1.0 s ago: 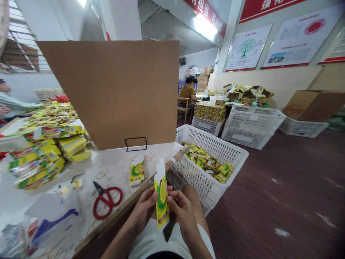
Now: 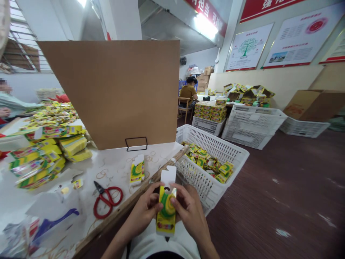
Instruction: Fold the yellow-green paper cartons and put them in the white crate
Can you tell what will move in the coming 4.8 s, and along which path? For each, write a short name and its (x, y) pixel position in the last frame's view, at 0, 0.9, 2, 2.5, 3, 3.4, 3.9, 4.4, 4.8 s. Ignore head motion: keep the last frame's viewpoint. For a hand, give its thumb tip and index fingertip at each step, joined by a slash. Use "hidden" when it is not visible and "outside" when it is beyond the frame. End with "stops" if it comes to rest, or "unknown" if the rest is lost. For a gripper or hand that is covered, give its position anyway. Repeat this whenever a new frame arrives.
yellow-green paper carton: (167, 206) (167, 211) (166, 214) (171, 196) hidden hidden hidden hidden hidden
small stack of flat yellow-green cartons: (137, 171) (137, 171) (137, 171) (137, 171) (137, 170) (140, 169) (141, 171) (146, 170) (148, 168)
left hand: (165, 206)/(164, 186) (166, 209)/(168, 189) (167, 212)/(168, 188) (158, 190)/(158, 178) (133, 177)/(128, 170) (137, 181)/(131, 172) (136, 183)/(130, 177) (141, 175)/(136, 177) (142, 168)/(139, 168)
right hand: (172, 197)/(170, 186) (170, 201)/(170, 190) (172, 196)/(167, 188) (184, 188)/(185, 180) (180, 191)/(179, 187) (175, 192)/(175, 190) (173, 194)/(172, 192) (169, 195)/(169, 194) (168, 196)/(167, 195)

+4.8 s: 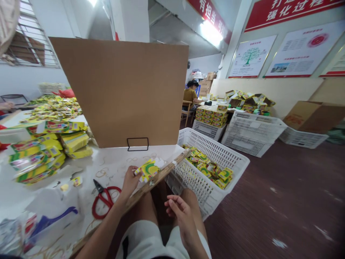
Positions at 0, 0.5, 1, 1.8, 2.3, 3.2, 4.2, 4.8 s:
small stack of flat yellow-green cartons: (150, 170) (182, 193) (169, 204) (164, 209) (176, 219) (170, 195) (134, 178) (134, 178)
yellow-green paper carton: hidden hidden hidden hidden hidden hidden (137, 170) (160, 201)
left hand: (143, 169)/(139, 169) (170, 204)/(171, 200) (164, 198)/(166, 189) (155, 185)/(152, 199) (134, 168)/(136, 176) (160, 193)/(158, 184) (133, 179)/(129, 178) (157, 211)/(158, 212)
right hand: (169, 199)/(168, 198) (182, 195)/(179, 192) unknown

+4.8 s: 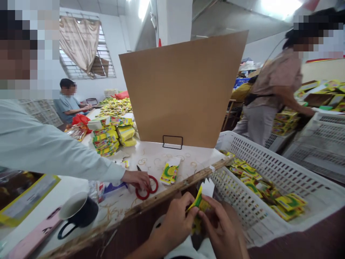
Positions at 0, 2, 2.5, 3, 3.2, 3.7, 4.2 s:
yellow-green paper carton: (200, 202) (207, 208) (204, 226) (202, 219) (204, 220) (205, 222) (215, 204)
left hand: (197, 210)/(198, 212) (199, 219)/(195, 186) (205, 230)/(202, 204) (201, 219)/(202, 197) (201, 222)/(207, 199) (205, 224)/(207, 198) (193, 192)/(192, 177)
right hand: (203, 213)/(203, 197) (214, 211)/(218, 198) (216, 212)/(209, 211) (220, 214)/(210, 204) (209, 212)/(208, 200) (209, 212)/(211, 200) (231, 204)/(235, 195)

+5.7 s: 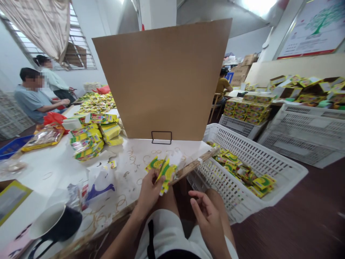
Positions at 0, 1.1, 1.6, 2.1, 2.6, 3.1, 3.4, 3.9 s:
yellow-green paper carton: (168, 172) (191, 206) (190, 211) (192, 215) (191, 215) (199, 204) hidden hidden
yellow-green paper carton: hidden hidden hidden hidden hidden hidden (174, 165) (199, 198)
left hand: (165, 177)/(161, 182) (191, 200)/(192, 203) (192, 220)/(189, 195) (190, 220)/(193, 195) (187, 217)/(192, 194) (187, 195)/(184, 176) (165, 172)/(167, 170) (190, 197)/(193, 196)
right hand: (192, 199)/(191, 190) (192, 203)/(191, 201) (200, 203)/(196, 194) (208, 204)/(198, 198) (192, 207)/(193, 196) (221, 192)/(224, 183) (222, 192)/(221, 188) (198, 199)/(202, 189)

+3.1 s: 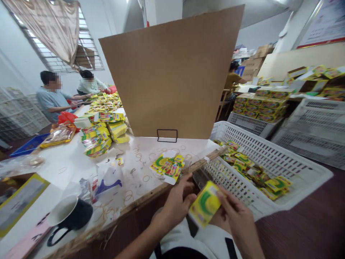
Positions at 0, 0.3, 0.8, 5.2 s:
yellow-green paper carton: hidden (180, 163) (207, 198) (186, 206)
left hand: (194, 195)/(190, 175) (171, 170)/(173, 168) (197, 196)/(200, 195) (185, 204)/(184, 183)
right hand: (231, 193)/(233, 184) (232, 193)/(230, 189) (205, 199)/(209, 189) (238, 121)/(234, 126)

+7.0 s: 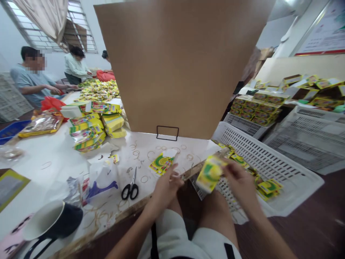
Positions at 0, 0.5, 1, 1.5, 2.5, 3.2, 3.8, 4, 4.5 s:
yellow-green paper carton: hidden (163, 160) (191, 188) (185, 199) (192, 217) (192, 220) (242, 167) (277, 166) hidden
left hand: (179, 182)/(176, 166) (160, 167)/(162, 167) (184, 204)/(187, 201) (183, 200)/(184, 193) (188, 218)/(191, 196) (192, 219)/(192, 195) (176, 175)/(173, 163) (162, 169)/(158, 164) (159, 169)/(155, 170)
right hand: (212, 173)/(208, 167) (206, 181)/(204, 174) (187, 192)/(191, 184) (190, 200)/(188, 202) (199, 208)/(195, 194) (194, 208)/(195, 195) (247, 185)/(255, 179) (227, 187)/(228, 181) (208, 199)/(206, 194)

